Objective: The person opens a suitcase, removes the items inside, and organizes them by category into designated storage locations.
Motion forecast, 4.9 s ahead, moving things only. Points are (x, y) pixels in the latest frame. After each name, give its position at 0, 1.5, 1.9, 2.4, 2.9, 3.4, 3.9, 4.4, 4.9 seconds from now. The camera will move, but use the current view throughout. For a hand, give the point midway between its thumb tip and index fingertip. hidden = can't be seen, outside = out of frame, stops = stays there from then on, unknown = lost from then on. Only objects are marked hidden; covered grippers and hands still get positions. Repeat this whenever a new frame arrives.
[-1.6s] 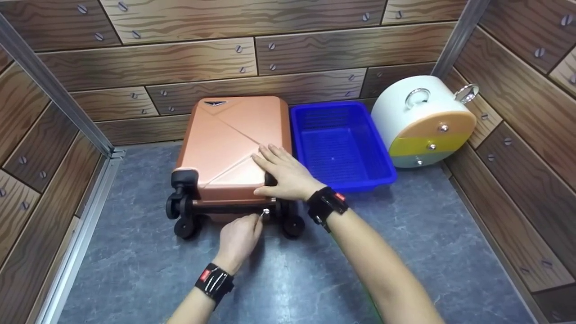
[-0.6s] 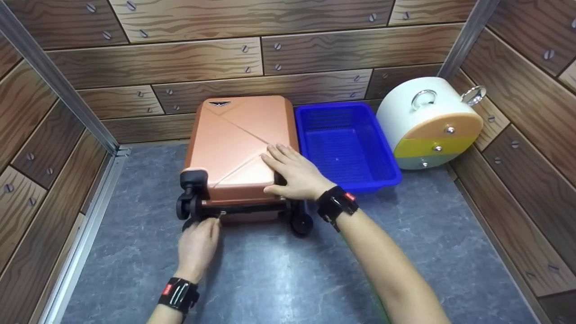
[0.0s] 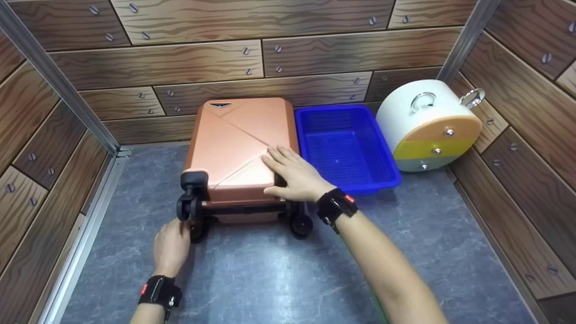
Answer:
rose-gold hard-shell suitcase: (244, 160) (243, 160) (244, 160) (244, 160) (244, 160) (242, 157) (235, 148) (219, 144) (200, 149)
left hand: (200, 226) (181, 180) (226, 172) (241, 182) unknown

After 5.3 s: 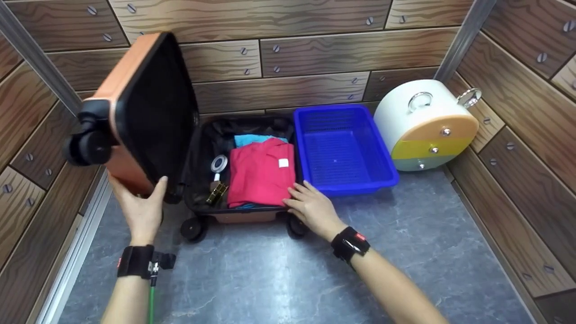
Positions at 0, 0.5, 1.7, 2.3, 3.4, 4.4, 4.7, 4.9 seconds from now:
rose-gold hard-shell suitcase: (187, 148) (176, 154) (187, 173) stops
left hand: (153, 173) (133, 185) (144, 212) (137, 218) (248, 181) (244, 191) (245, 187) (246, 183)

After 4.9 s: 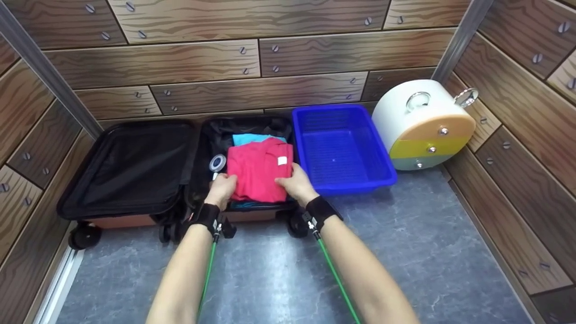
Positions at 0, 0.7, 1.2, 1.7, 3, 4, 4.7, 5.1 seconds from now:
folded red shirt: (260, 170) (260, 167) (259, 166) (270, 153) (328, 149) (331, 159) (339, 159) (339, 159)
folded teal shirt: hidden (254, 185) (254, 185) (254, 185) (254, 185) (254, 185) (254, 185) (261, 173)
left hand: (246, 183) (247, 174) (250, 171) (264, 160) (330, 161) (312, 153) (259, 163) (248, 179)
right hand: (290, 176) (292, 172) (292, 172) (305, 160) (357, 159) (349, 156) (315, 159) (294, 170)

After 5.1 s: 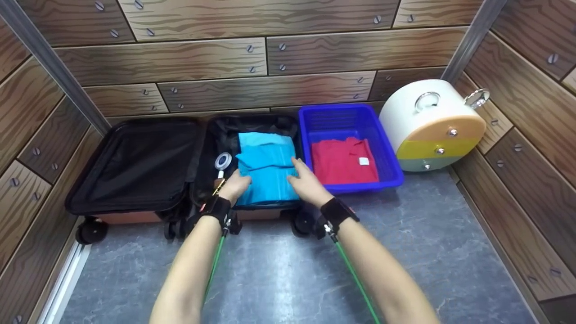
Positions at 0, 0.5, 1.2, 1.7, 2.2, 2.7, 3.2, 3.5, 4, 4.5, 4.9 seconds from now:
folded teal shirt: (267, 175) (264, 175) (263, 176) (264, 174) (271, 167) (285, 155) (308, 153) (323, 152) (339, 152) (344, 157) (343, 160)
left hand: (253, 178) (249, 186) (253, 176) (255, 174) (260, 164) (272, 151) (294, 151) (309, 151) (326, 154) (331, 164) (335, 165)
right hand: (299, 169) (293, 176) (296, 176) (298, 175) (303, 165) (316, 156) (338, 151) (352, 150) (370, 149) (373, 154) (375, 159)

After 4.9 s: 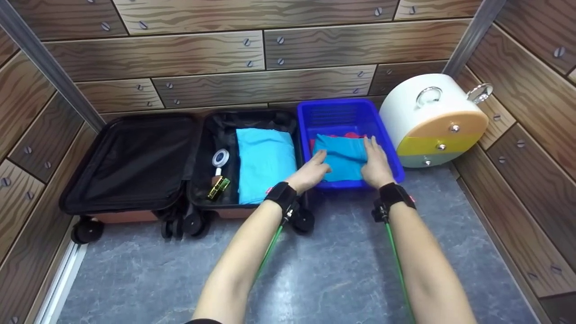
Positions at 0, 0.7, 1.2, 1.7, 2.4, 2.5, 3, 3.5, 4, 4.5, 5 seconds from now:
left hand: (335, 162) (303, 153) (266, 159) (254, 178) (257, 185) (255, 185) (254, 184) (256, 182) (248, 181) (247, 178) (248, 172)
right hand: (375, 156) (351, 147) (317, 149) (294, 160) (292, 165) (292, 166) (288, 171) (290, 170) (285, 174) (290, 174) (295, 171)

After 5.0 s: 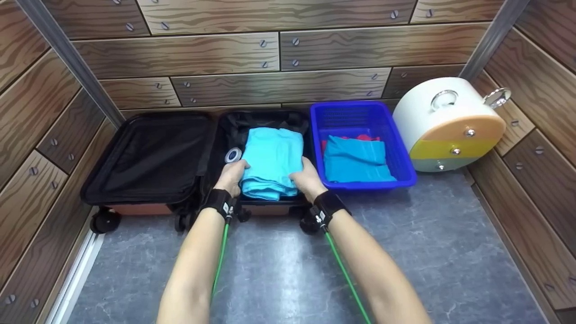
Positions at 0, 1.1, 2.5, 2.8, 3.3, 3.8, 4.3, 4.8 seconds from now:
folded light blue garment: (273, 163) (293, 141) (335, 143) (345, 138) (348, 149) stops
left hand: (259, 170) (278, 149) (318, 154) (326, 152) (328, 155) (325, 156) (317, 162) (309, 189)
right hand: (306, 171) (328, 149) (369, 151) (383, 149) (372, 153) (348, 169) (355, 161) (403, 126)

